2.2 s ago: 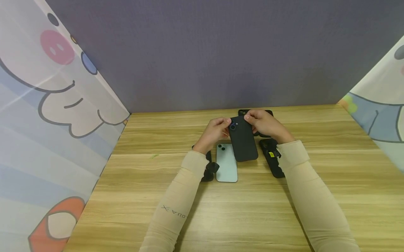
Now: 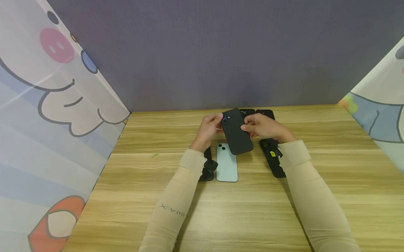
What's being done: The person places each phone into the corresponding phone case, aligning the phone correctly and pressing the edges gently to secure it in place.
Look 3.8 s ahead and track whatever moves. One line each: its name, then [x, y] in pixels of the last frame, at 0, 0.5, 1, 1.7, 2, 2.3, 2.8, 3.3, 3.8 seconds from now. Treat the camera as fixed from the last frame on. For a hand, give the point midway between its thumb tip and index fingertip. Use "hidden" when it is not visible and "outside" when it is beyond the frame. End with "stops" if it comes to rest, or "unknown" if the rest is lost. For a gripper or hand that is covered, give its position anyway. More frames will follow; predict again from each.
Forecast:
blue phone in black case: [237, 132] [238, 127] [239, 120] [236, 120] stops
left hand: [224, 117] [229, 118] [234, 121] [231, 121] [230, 121] [230, 121] [229, 121] [228, 121] [226, 122]
right hand: [246, 130] [248, 124] [247, 119] [244, 120] [243, 121] [242, 121] [242, 122] [241, 121] [243, 118]

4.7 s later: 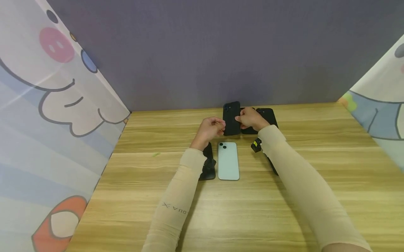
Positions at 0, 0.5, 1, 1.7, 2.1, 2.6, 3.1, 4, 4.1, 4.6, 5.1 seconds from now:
light blue phone: [229, 161] [229, 161] [229, 161] [229, 161] [229, 161] [229, 161] [230, 165] [230, 161] [231, 161] [230, 158] [231, 146]
black phone case: [249, 127] [249, 127] [249, 127] [249, 127] [249, 127] [249, 127] [245, 119] [247, 115] [246, 114] [246, 112] [249, 109]
left hand: [225, 123] [224, 123] [224, 123] [224, 124] [225, 132] [231, 147] [235, 153] [235, 156] [234, 157] [231, 151] [229, 143]
right hand: [241, 118] [238, 119] [239, 118] [239, 125] [248, 127] [249, 121] [246, 127] [245, 125] [244, 126] [246, 127] [250, 125]

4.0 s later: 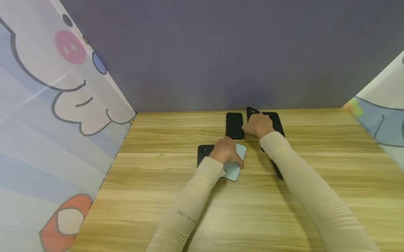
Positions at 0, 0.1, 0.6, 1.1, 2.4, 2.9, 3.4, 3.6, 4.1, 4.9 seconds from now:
light blue phone: [234, 164] [235, 163] [234, 161] [236, 149] [227, 127] stops
black phone case: [252, 118] [252, 117] [252, 115] [255, 112] [256, 113] [259, 107] [260, 106] [262, 105] [258, 111] [258, 111]
left hand: [239, 159] [239, 159] [235, 154] [233, 145] [224, 124] [223, 121] stops
right hand: [249, 128] [249, 129] [250, 130] [255, 128] [260, 111] [262, 109] [259, 109] [260, 109] [264, 111] [263, 114]

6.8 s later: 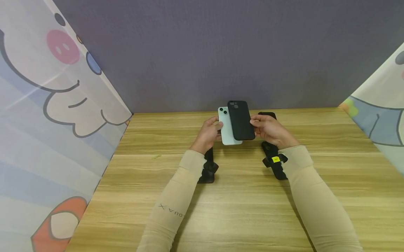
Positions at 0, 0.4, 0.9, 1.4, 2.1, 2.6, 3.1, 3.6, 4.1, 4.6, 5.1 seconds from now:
light blue phone: [227, 127] [227, 127] [225, 127] [226, 126] [226, 126] [225, 127] [224, 126] [225, 126] [235, 126] [239, 123] [239, 123]
black phone case: [241, 120] [240, 121] [238, 124] [238, 124] [236, 125] [234, 124] [235, 126] [235, 126] [235, 126] [239, 123] [239, 123]
left hand: [225, 120] [225, 120] [225, 120] [225, 119] [227, 120] [227, 120] [227, 119] [228, 120] [231, 118] [236, 128] [232, 129]
right hand: [251, 121] [249, 122] [248, 124] [247, 124] [246, 125] [245, 125] [243, 125] [243, 124] [243, 128] [247, 123] [247, 122]

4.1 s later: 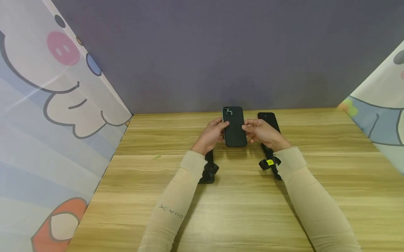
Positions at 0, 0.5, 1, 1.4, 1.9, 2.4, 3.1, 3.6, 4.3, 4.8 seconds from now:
light blue phone: [234, 127] [239, 123] [238, 123] [239, 123] [239, 123] [236, 121] [234, 121] [233, 122] [239, 129] [241, 132]
black phone case: [234, 127] [239, 123] [238, 123] [239, 123] [239, 123] [236, 121] [234, 121] [233, 122] [239, 129] [241, 132]
left hand: [230, 119] [235, 129] [232, 129] [231, 129] [235, 133] [234, 133] [234, 132] [231, 129] [233, 136] [236, 138]
right hand: [243, 128] [247, 123] [246, 123] [247, 123] [247, 123] [242, 125] [241, 129] [240, 133] [249, 118] [254, 113]

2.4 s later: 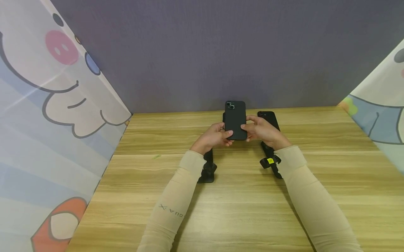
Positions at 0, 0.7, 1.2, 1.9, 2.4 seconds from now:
light blue phone: [235, 120] [234, 120] [232, 121] [239, 128] [241, 131]
black phone case: [235, 120] [234, 120] [232, 121] [239, 128] [241, 131]
right hand: [242, 124] [241, 128] [240, 132] [249, 117] [253, 112]

